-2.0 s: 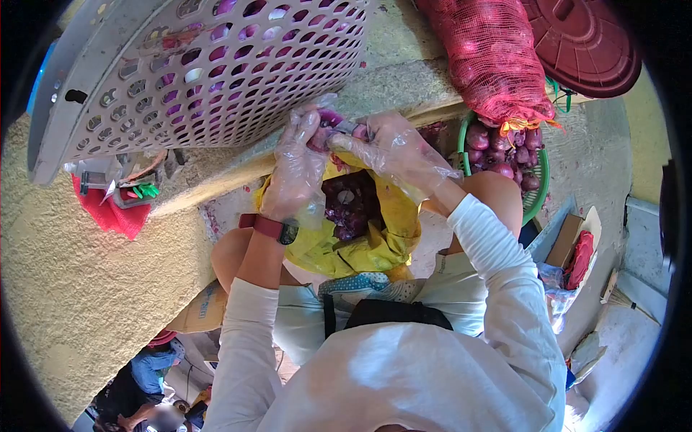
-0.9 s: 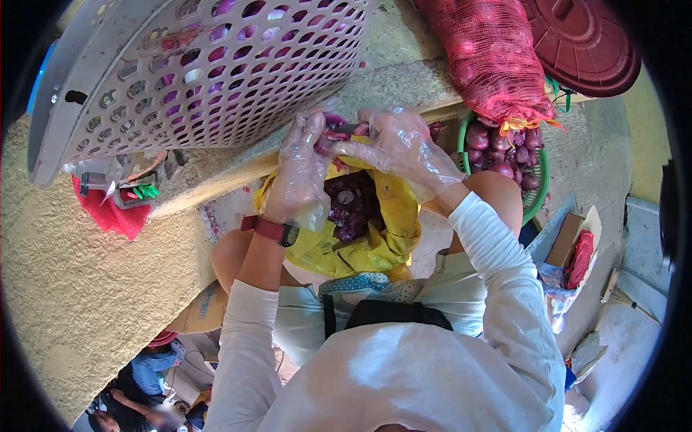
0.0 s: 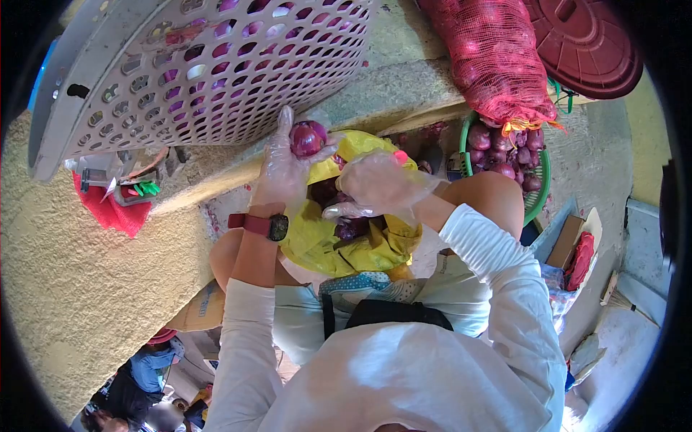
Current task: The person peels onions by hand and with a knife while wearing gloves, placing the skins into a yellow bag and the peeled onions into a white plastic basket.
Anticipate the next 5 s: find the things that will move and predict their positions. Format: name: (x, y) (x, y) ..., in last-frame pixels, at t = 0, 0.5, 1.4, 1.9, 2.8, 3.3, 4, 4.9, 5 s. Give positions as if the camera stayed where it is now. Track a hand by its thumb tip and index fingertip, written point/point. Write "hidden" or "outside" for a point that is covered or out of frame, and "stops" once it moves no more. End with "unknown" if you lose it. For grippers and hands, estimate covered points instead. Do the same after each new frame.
red onion: (308, 138) (318, 142) (321, 139) (321, 139) (320, 141) (323, 142) stops
small knife with pink handle: (373, 171) (353, 144) (355, 137) stops
left hand: (286, 107)/(304, 116) (298, 114)/(317, 123) (301, 111)/(321, 116) (301, 112)/(320, 116) (300, 112)/(317, 118) (305, 113)/(320, 119) (310, 115)/(327, 123) stops
right hand: (332, 220)/(359, 191) (328, 171)/(351, 152) (327, 153)/(352, 151) (328, 150)/(354, 149) (331, 156)/(359, 150) (331, 151)/(356, 147) (336, 152)/(365, 153) (335, 156)/(367, 135) (335, 155)/(366, 135)

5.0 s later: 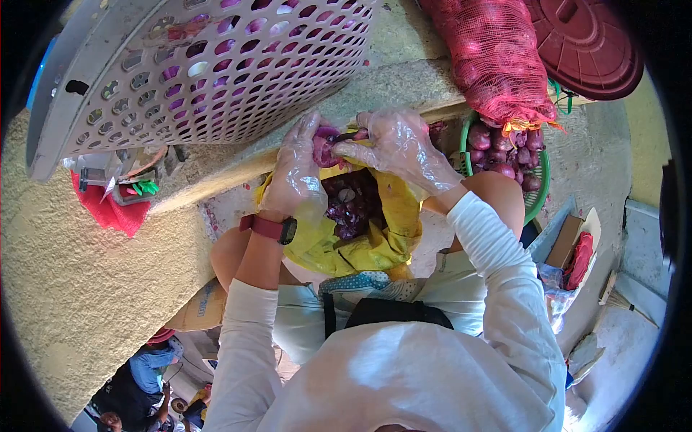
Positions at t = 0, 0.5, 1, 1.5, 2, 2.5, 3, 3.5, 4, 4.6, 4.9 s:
red onion: (327, 146) (328, 148) (329, 152) (319, 146) (315, 155) (307, 145) (312, 142) (320, 140) (321, 139) (315, 141) (322, 141)
small knife with pink handle: (360, 134) (361, 137) (364, 141) (363, 158) (363, 174) (373, 181) (352, 141) (353, 138) (353, 143) (352, 161) (352, 140)
left hand: (312, 114)/(328, 125) (312, 117)/(328, 126) (316, 120)/(333, 131) (298, 114)/(318, 126) (291, 122)/(317, 129) (291, 129)/(316, 129) (294, 118)/(312, 121) (301, 113)/(322, 121) (298, 112)/(321, 119) (292, 113)/(312, 119) (300, 115)/(323, 122)
right hand: (336, 154)/(367, 135) (338, 152)/(364, 141) (339, 156)/(373, 144) (339, 187)/(366, 161) (336, 215)/(361, 188) (339, 222)/(362, 192) (330, 172)/(358, 150) (326, 158)/(352, 150) (328, 154)/(357, 164) (333, 180)/(358, 161) (330, 162)/(359, 148)

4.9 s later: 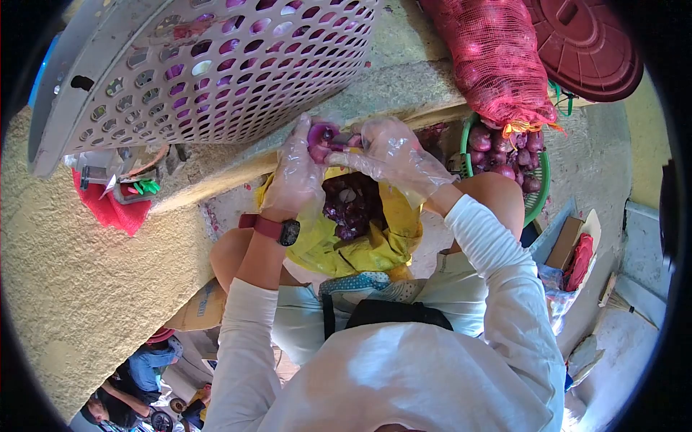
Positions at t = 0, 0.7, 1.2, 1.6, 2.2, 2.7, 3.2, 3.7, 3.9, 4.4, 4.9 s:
red onion: (323, 141) (330, 150) (323, 156) (318, 149) (327, 151) (321, 150) (315, 142) (317, 138) (321, 140) (331, 137) (334, 144)
small knife with pink handle: (354, 140) (359, 148) (358, 153) (356, 140) (355, 145) (354, 151) (391, 120) (456, 96) (564, 132) (522, 157) hidden
left hand: (302, 115)/(325, 122) (313, 119)/(331, 130) (322, 128)/(334, 135) (302, 120)/(313, 125) (315, 121)/(328, 129) (309, 120)/(327, 129) (295, 117)/(308, 122) (301, 115)/(314, 114) (300, 113)/(320, 120) (305, 108)/(331, 116) (310, 116)/(336, 123)
right hand: (332, 162)/(360, 149) (339, 162)/(367, 154) (337, 165)/(369, 160) (332, 168)/(357, 153) (331, 153)/(360, 164) (331, 168)/(360, 160) (386, 95)/(378, 105) (467, 87)/(452, 68) (558, 123)/(558, 113) (518, 135)/(522, 122) (360, 157)/(349, 137)

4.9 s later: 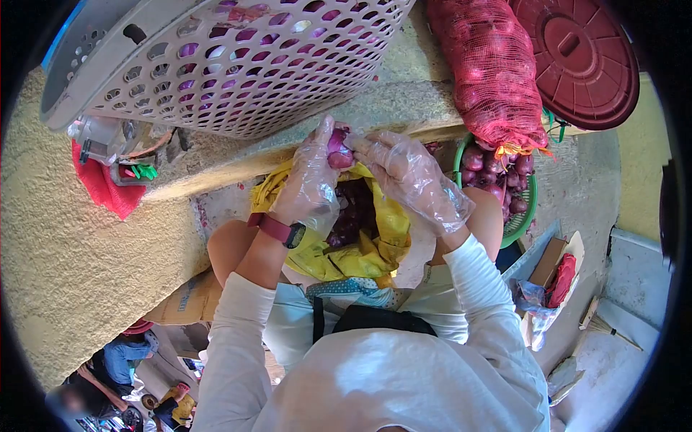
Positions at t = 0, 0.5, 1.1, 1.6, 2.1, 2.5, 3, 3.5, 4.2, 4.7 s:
red onion: (341, 148) (345, 150) (332, 150) (324, 145) (332, 148) (335, 146) (332, 143) (331, 143) (320, 141) (324, 140)
left hand: (320, 120)/(343, 129) (338, 157)/(340, 119) (317, 124)/(336, 140) (299, 120)/(322, 126) (309, 124)/(343, 134) (314, 124)/(342, 133) (312, 121)/(342, 134) (304, 121)/(338, 132) (290, 120)/(322, 128) (292, 114)/(321, 125)
right hand: (365, 162)/(357, 142) (365, 154)/(366, 144) (349, 203)/(347, 196) (347, 216)/(357, 202) (350, 162)/(352, 143) (353, 173)/(351, 160) (349, 164)/(354, 147) (346, 174)/(346, 153) (350, 209)/(344, 198) (350, 172)/(358, 160)

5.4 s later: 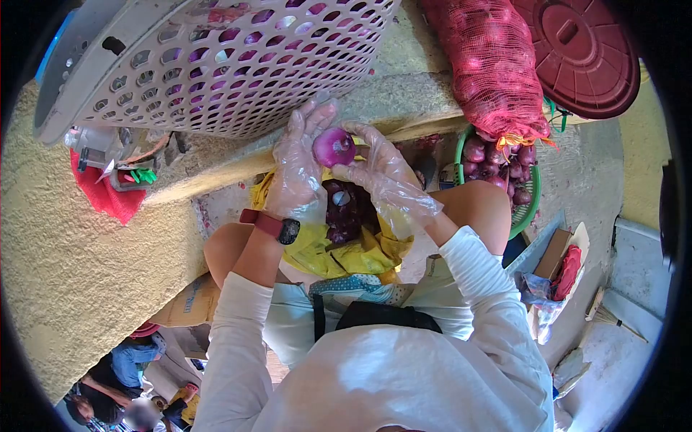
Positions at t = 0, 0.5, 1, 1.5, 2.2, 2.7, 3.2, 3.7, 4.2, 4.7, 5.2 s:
red onion: (496, 153) (496, 153) (496, 153) (496, 153) (496, 153) (524, 150) (562, 147) (312, 134) (346, 161) (340, 155) (335, 147)
left hand: (290, 108)/(317, 103) (320, 120)/(333, 109) (340, 127)/(350, 119) (322, 124)/(335, 125) (325, 129)/(339, 127) (327, 130)/(340, 127) (318, 121)/(338, 125) (302, 110)/(312, 113) (361, 163)/(354, 146) (346, 148)/(348, 135) (329, 128)/(345, 128)

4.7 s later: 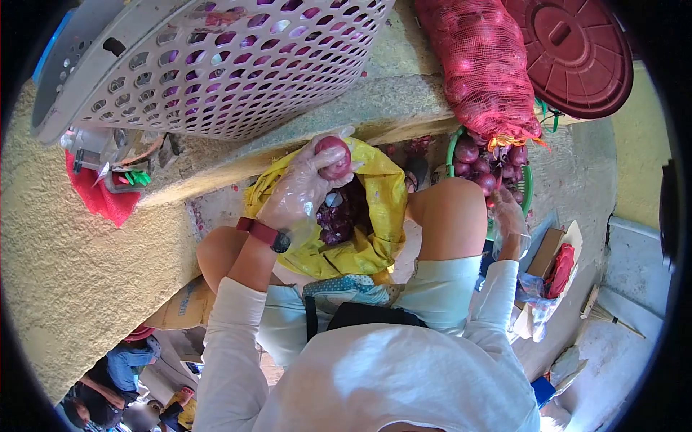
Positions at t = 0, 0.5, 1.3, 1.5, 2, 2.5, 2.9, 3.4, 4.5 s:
small knife with pink handle: (495, 191) (499, 194) (471, 150) (386, 150) (362, 134) (373, 163) (354, 173) (347, 167) (348, 167)
red onion: (332, 157) (327, 150) (321, 147) (321, 146) (331, 145) (317, 133) (319, 146) (318, 148) (322, 153)
left hand: (338, 150)/(340, 137) (322, 130)/(338, 130) (306, 119)/(333, 130) (305, 119)/(332, 130) (320, 119)/(341, 124) (314, 127)/(315, 116) (297, 136)/(306, 130) (287, 132)/(317, 134) (286, 132)/(316, 136)
right hand: (495, 189)/(492, 185) (504, 195)/(500, 194) (478, 151)/(465, 149) (387, 155)/(381, 141) (339, 156)/(362, 141) (368, 175)/(364, 153) (358, 188)/(355, 146) (345, 186)/(343, 146) (344, 179)/(339, 147)

